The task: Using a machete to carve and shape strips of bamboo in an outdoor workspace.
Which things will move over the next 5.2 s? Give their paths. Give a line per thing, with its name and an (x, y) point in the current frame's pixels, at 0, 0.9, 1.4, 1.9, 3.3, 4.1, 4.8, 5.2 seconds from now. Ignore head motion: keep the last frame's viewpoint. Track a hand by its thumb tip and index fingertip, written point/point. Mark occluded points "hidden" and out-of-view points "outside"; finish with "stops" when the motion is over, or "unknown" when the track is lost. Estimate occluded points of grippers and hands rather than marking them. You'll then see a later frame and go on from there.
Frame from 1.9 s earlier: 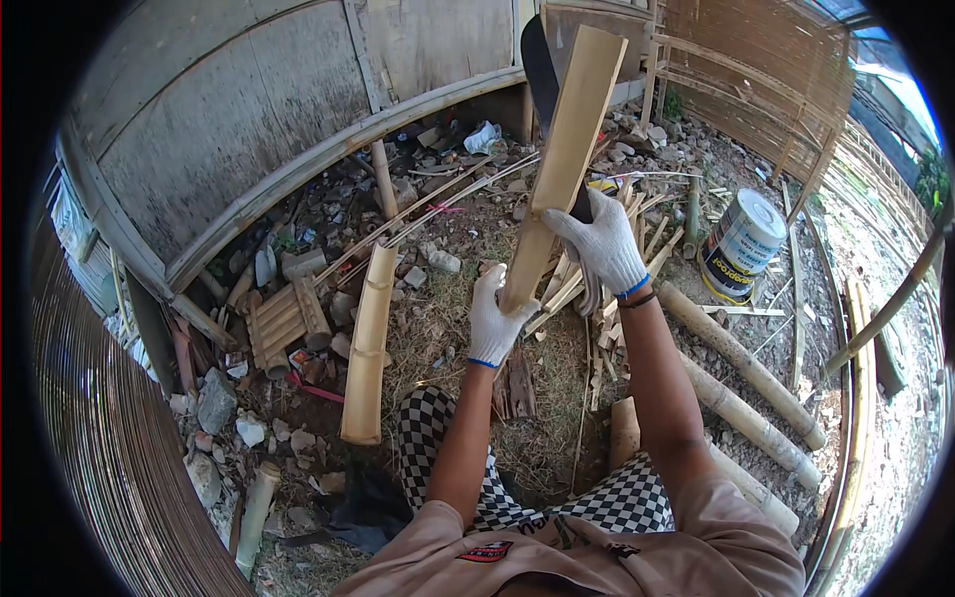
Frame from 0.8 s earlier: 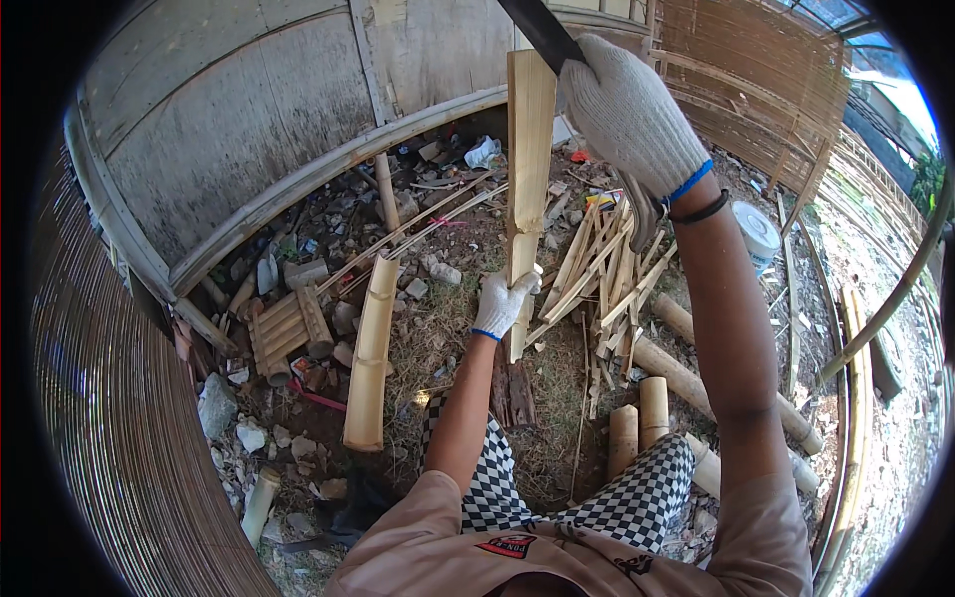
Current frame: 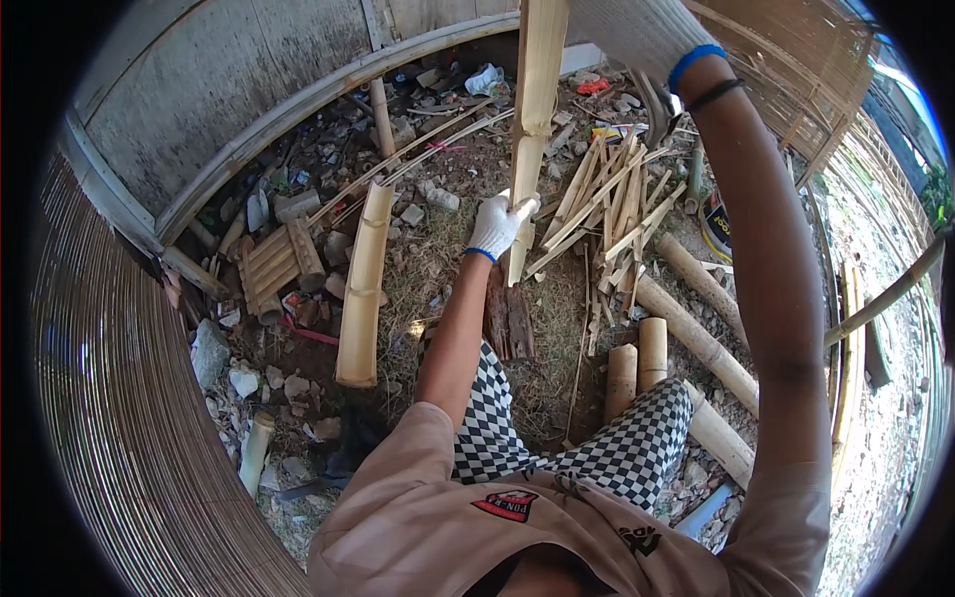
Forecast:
machete with dark blade: hidden outside (509, 11) (485, 56) (531, 102) (519, 137) (571, 157) (547, 159)
narrow bamboo slat: (531, 127) (506, 119) (491, 118) (480, 138) (517, 152) (520, 140) (569, 170) (580, 147)
left hand: (533, 195)/(525, 193) (511, 222)/(499, 216) (511, 231)/(486, 216) (520, 229)/(498, 218) (517, 261)/(490, 250) (519, 261)/(487, 245) (508, 260)/(474, 235) (507, 174)/(513, 120)
right hand: outside outside/(557, 9) (550, 23)/(558, 28) (579, 37)/(581, 40) (547, 138)/(554, 136) (541, 187)/(552, 189) (581, 196)/(584, 199) (587, 216)/(587, 210)

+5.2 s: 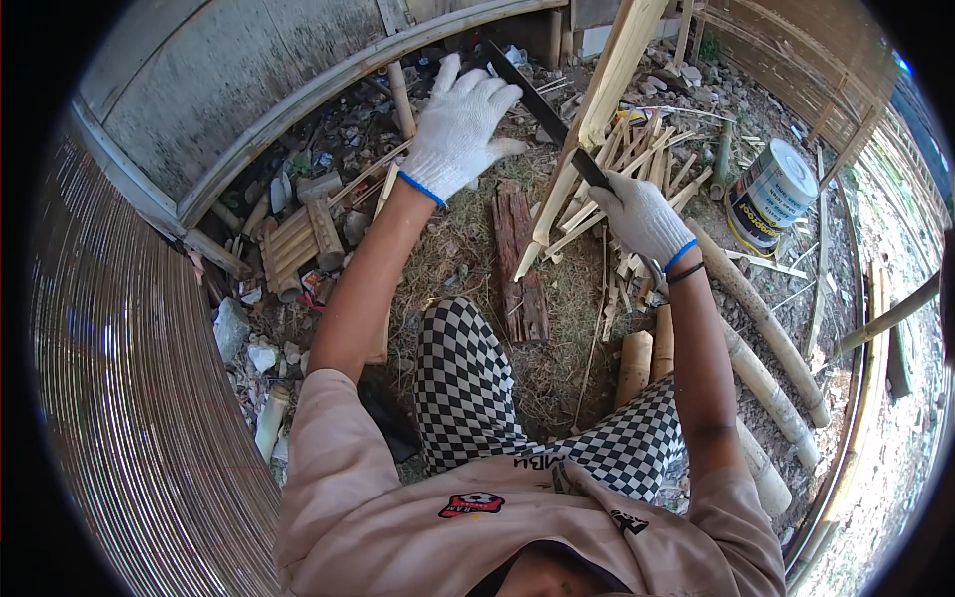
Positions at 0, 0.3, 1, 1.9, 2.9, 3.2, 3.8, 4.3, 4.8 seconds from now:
machete with dark blade: (558, 131) (541, 132) (535, 98) (510, 160) (496, 192) (508, 195) (491, 217) (507, 231) (531, 238)
narrow bamboo slat: (592, 119) (567, 106) (541, 96) (507, 106) (501, 146) (512, 143) (469, 151) (447, 146) (566, 146)
left hand: (515, 146)/(519, 91) (499, 133)/(496, 95) (489, 109)/(472, 89) (467, 190)/(452, 184) (465, 184)/(450, 195) (468, 183)/(459, 196) (449, 203)/(441, 215) (472, 227)/(466, 229) (500, 240)/(489, 228)
right hand: (598, 191)/(601, 185) (586, 185)/(591, 180) (566, 138)/(584, 148) (542, 189)/(559, 181) (556, 225)/(565, 216) (565, 226)/(574, 217) (553, 240)/(559, 236) (553, 261)/(556, 259) (557, 264)/(569, 263)

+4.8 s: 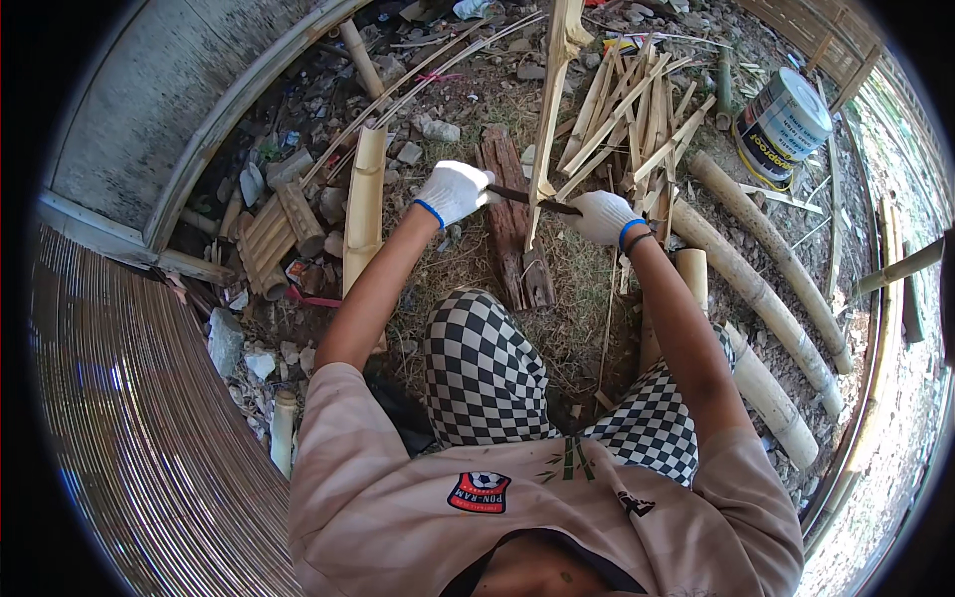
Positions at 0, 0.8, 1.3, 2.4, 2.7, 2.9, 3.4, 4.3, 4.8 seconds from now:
machete with dark blade: (534, 201) (528, 154) (547, 235) (565, 289) stops
narrow bamboo slat: (555, 82) (540, 97) (655, 142) (636, 144) (642, 117) (674, 116) (706, 186) (646, 187) (641, 182)
thin split bamboo strip: hidden hidden (595, 123) (595, 123) (592, 105) (639, 85) (648, 154) (645, 162) (648, 152)
left hand: (492, 198)/(477, 185) (497, 180)/(481, 172) (538, 264)/(529, 229) (527, 181)/(524, 168) (546, 181)/(541, 162) (586, 200)/(581, 177) (613, 286)/(620, 250) (602, 257)/(609, 248) (603, 260)/(603, 258)
right hand: (561, 218)/(575, 214) (549, 193)/(573, 197) (540, 277)/(560, 281) (583, 186)/(579, 197) (584, 208)/(578, 213) (634, 200)/(618, 207) (632, 258)/(634, 251) (628, 257)/(618, 257) (618, 258)/(616, 256)

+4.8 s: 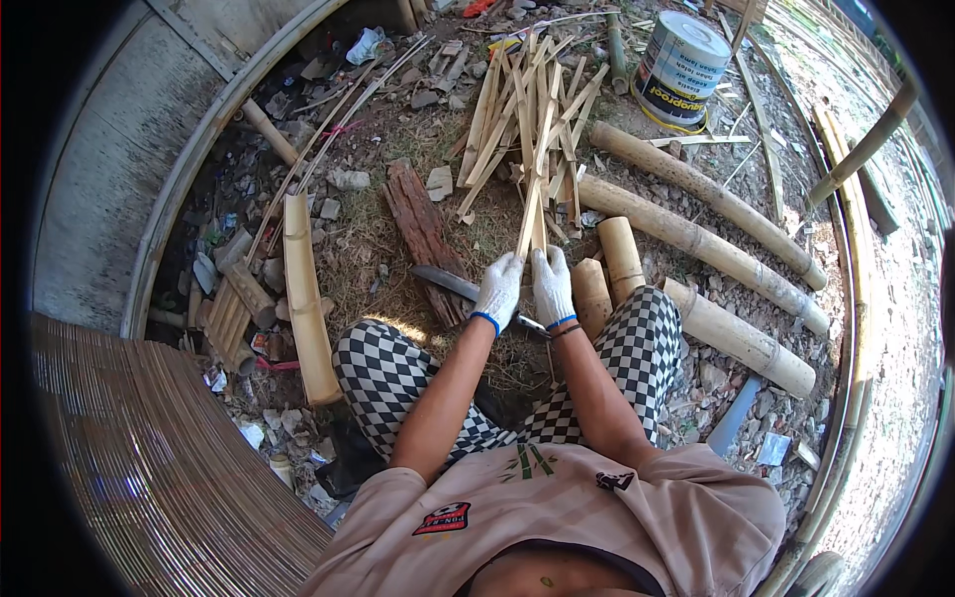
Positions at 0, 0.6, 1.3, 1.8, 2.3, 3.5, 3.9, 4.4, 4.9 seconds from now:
machete with dark blade: (470, 291) (470, 291) (470, 291) (470, 291) (470, 291) (481, 291) (489, 296) hidden hidden
narrow bamboo slat: (536, 172) (543, 175) (531, 182) (529, 176) (499, 116) hidden hidden hidden hidden
thin split bamboo strip: (525, 142) (517, 150) (506, 164) (505, 165) (476, 110) hidden hidden hidden hidden
wide half-round bamboo section: (304, 301) (304, 301) (304, 301) (304, 301) (304, 301) (316, 297) (348, 193) (422, 265) (419, 268)
left hand: (518, 257)/(522, 255) (517, 254)/(530, 254) (518, 251)/(527, 253) (500, 196)/(522, 215) (536, 191)/(527, 198) (333, 303)/(316, 310) (314, 179)/(345, 171) (479, 260)/(427, 289) (428, 231)/(385, 227)
right hand: (533, 251)/(534, 249) (544, 244)/(530, 251) (531, 230)/(522, 240) (517, 288)/(524, 276) (520, 278)/(532, 273) (522, 320)/(537, 310) (523, 287)/(532, 283) (499, 301)/(512, 284) (501, 303)/(506, 299)

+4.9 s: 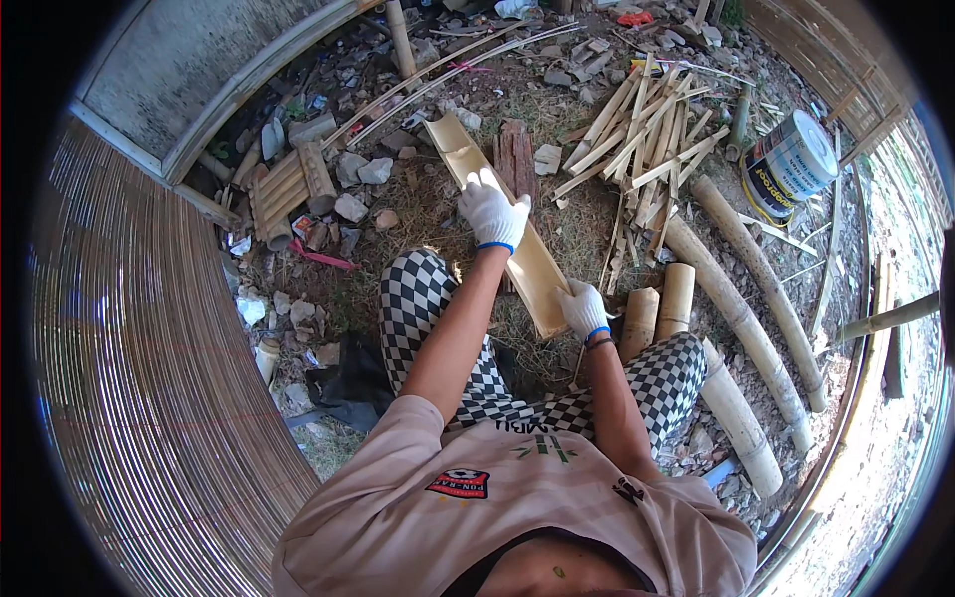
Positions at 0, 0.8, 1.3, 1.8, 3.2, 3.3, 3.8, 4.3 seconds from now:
machete with dark blade: hidden (549, 274) (556, 266) (644, 213) outside outside outside outside
wide half-round bamboo section: (504, 224) (468, 59) (486, 26) (457, 19) (518, 18) (518, 19) (511, 22) (494, 19)
left hand: (525, 195)/(487, 172) (460, 63)/(452, 59) (477, 77)/(466, 63) (462, 64)/(453, 59) (509, 75)/(503, 67) (510, 74)/(503, 66) (506, 75)/(498, 67) (497, 72)/(490, 66)
right hand: (559, 291)/(563, 289) (564, 316)/(587, 291) (562, 308)/(569, 307) (617, 282)/(622, 277) outside outside outside outside

